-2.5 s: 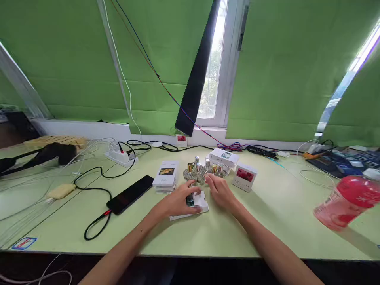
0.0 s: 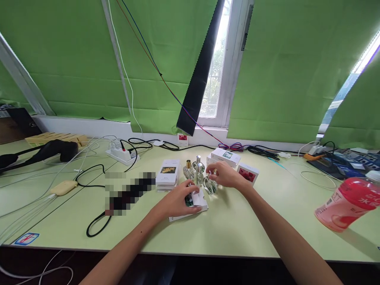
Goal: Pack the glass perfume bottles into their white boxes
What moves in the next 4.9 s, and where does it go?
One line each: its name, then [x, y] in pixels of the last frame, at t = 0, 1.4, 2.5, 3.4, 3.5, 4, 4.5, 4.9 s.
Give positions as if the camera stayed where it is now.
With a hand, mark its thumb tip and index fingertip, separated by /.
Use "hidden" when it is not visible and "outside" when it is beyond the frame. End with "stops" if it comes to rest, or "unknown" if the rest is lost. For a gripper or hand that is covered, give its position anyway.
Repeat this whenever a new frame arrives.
white perfume box with dark green picture: [192, 203] [192, 193] stops
left hand: [201, 209]/[201, 195] [202, 196]/[198, 182] [204, 196]/[200, 182] stops
right hand: [210, 176]/[207, 176] [214, 172]/[219, 165] [210, 172]/[217, 168] [205, 176]/[212, 173] [205, 177]/[212, 174] [202, 179]/[210, 179] [203, 178]/[206, 183] [203, 180]/[203, 186]

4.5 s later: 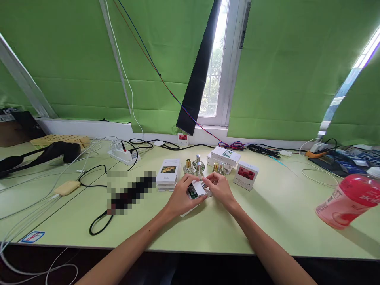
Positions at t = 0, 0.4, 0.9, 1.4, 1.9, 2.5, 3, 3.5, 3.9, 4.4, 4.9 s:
left hand: [205, 195]/[202, 182] [205, 195]/[202, 182] [204, 195]/[201, 182] [204, 193]/[199, 180] [205, 195]/[197, 180] [202, 192]/[198, 177] [203, 190]/[197, 175] [202, 189]/[196, 172] [201, 188]/[196, 173] [200, 187]/[198, 176] [199, 187]/[200, 176]
right hand: [202, 177]/[206, 182] [202, 178]/[202, 185] [202, 179]/[203, 186] [205, 173]/[208, 178] [207, 176]/[208, 171] [208, 172]/[204, 167] [203, 177]/[204, 170] [202, 178]/[204, 172] [202, 178]/[203, 173] [201, 179]/[202, 175] [202, 174]/[202, 176]

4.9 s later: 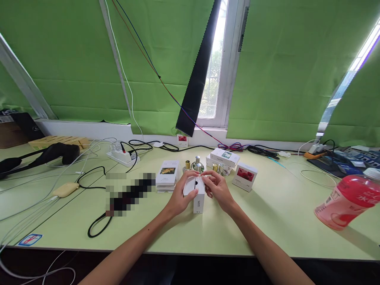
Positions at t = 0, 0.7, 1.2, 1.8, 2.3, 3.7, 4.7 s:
left hand: [198, 188]/[199, 178] [197, 188]/[195, 169] [197, 188]/[191, 168] [197, 187]/[190, 170] [195, 183]/[200, 178] stops

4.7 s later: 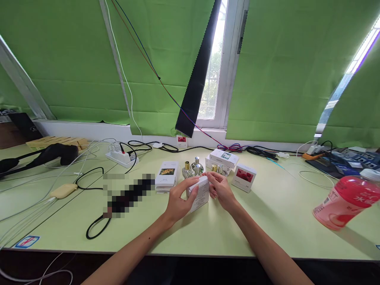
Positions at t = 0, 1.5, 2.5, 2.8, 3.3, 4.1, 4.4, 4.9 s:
white perfume box with dark green picture: [199, 195] [200, 195] [199, 195] [199, 194] [199, 193] [204, 196] [211, 196] [226, 196]
left hand: [197, 187]/[201, 180] [199, 190]/[205, 183] [198, 190]/[204, 185] [198, 190]/[204, 184] [200, 193]/[202, 179] [207, 204]/[199, 176] [210, 210]/[203, 179] [210, 210]/[211, 191]
right hand: [206, 173]/[203, 177] [205, 175]/[203, 178] [204, 175]/[202, 178] [204, 175]/[201, 177] [206, 174]/[201, 175] [202, 176]/[200, 178] [204, 192]/[207, 184] [232, 191]/[227, 180]

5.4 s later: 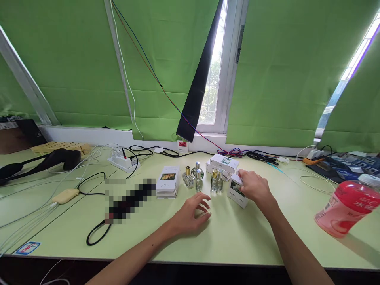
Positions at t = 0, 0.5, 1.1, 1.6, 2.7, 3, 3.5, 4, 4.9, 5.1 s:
white perfume box with yellow picture: [167, 179] [167, 179] [167, 179] [167, 179] [167, 179] [167, 179] [169, 178] [170, 178] [174, 186] [175, 193]
left hand: [209, 214]/[212, 203] [210, 215]/[212, 212] [209, 216]/[212, 216] [206, 210]/[210, 209] [200, 204]/[206, 206] [198, 202]/[204, 202] [168, 194]/[175, 178] [166, 191]/[173, 183] [168, 187]/[173, 183] [169, 187]/[173, 184]
right hand: [245, 188]/[239, 181] [247, 184]/[240, 178] [248, 182]/[241, 177] [245, 181]/[241, 175] [214, 181]/[210, 171] [212, 182]/[209, 174] [209, 184]/[208, 176] [209, 188]/[207, 174] stops

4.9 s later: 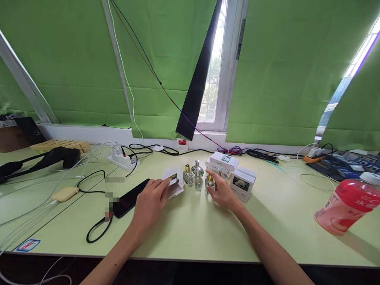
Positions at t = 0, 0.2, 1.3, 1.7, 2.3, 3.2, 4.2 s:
white perfume box with yellow picture: [173, 184] [174, 192] [184, 198] [184, 197] [183, 196] [195, 199] [196, 199]
left hand: [167, 185]/[172, 181] [167, 186]/[172, 182] [189, 190]/[180, 185] [189, 198]/[179, 186] [188, 198]/[179, 188] [202, 205]/[197, 179] [204, 205]/[200, 184]
right hand: [209, 187]/[205, 171] [206, 187]/[206, 172] [201, 193]/[206, 174] [200, 193]/[205, 175] [201, 196]/[205, 173] [209, 190]/[205, 173] [210, 187]/[206, 175]

